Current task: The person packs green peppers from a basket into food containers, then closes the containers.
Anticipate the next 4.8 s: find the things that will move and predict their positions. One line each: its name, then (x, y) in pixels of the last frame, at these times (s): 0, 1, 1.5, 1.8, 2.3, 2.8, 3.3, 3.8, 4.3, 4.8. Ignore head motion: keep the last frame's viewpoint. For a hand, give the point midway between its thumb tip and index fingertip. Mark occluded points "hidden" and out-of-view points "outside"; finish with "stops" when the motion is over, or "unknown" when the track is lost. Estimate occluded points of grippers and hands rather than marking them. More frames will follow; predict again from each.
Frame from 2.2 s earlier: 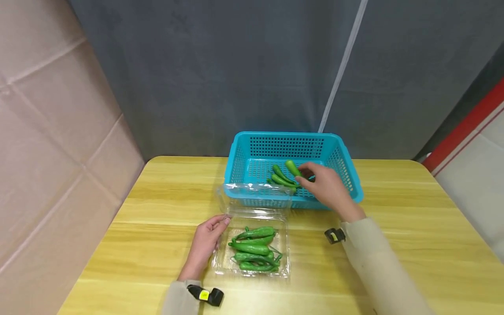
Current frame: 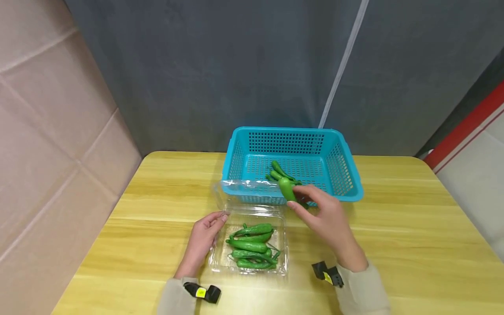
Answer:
curved light green pepper: (290, 192) (259, 218) (253, 225) (251, 227) (250, 230) stops
right hand: (291, 200) (261, 223) (254, 230) stops

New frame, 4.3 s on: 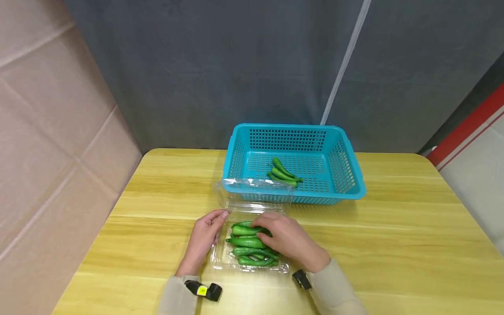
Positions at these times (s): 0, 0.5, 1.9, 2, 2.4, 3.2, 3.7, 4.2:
right hand: (253, 232) (254, 230) (274, 210) (276, 210) (286, 206) (301, 191) (302, 188) (301, 185)

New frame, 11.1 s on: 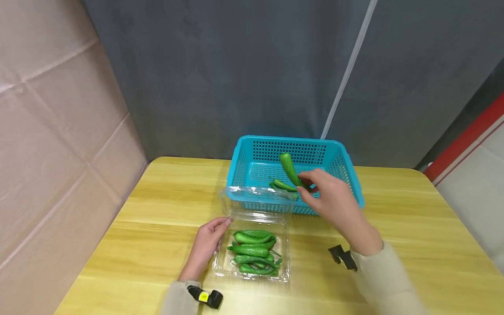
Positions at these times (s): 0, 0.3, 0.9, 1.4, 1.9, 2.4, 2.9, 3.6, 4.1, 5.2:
thick green pepper: (291, 171) (294, 181) (290, 193) (282, 199) (271, 213) (260, 224) (258, 229) (255, 232) stops
right hand: (298, 186) (299, 197) (294, 209) (288, 214) (279, 225) (269, 232) (266, 237) (264, 239) (264, 238) (266, 226)

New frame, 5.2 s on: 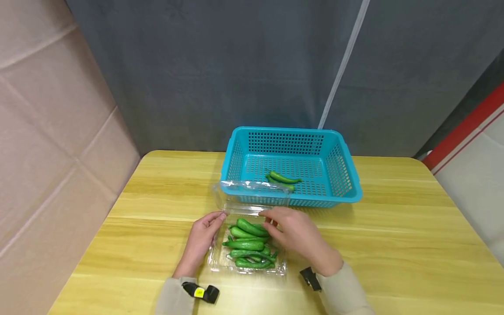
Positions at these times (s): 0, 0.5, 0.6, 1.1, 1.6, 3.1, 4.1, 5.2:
right hand: (260, 221) (270, 214) (274, 211) (304, 188) (300, 186) (292, 169) (284, 179) (289, 185)

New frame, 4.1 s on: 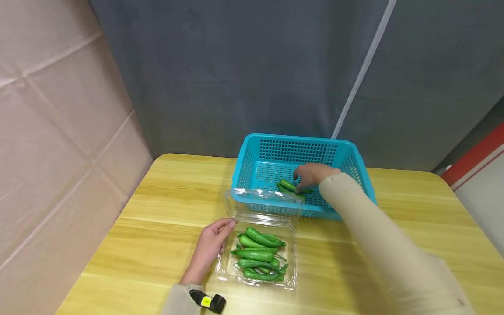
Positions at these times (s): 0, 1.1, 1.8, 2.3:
tapered green pepper: (291, 187) (291, 189) (300, 183) (305, 174)
right hand: (295, 187) (300, 194) (310, 186) (311, 181)

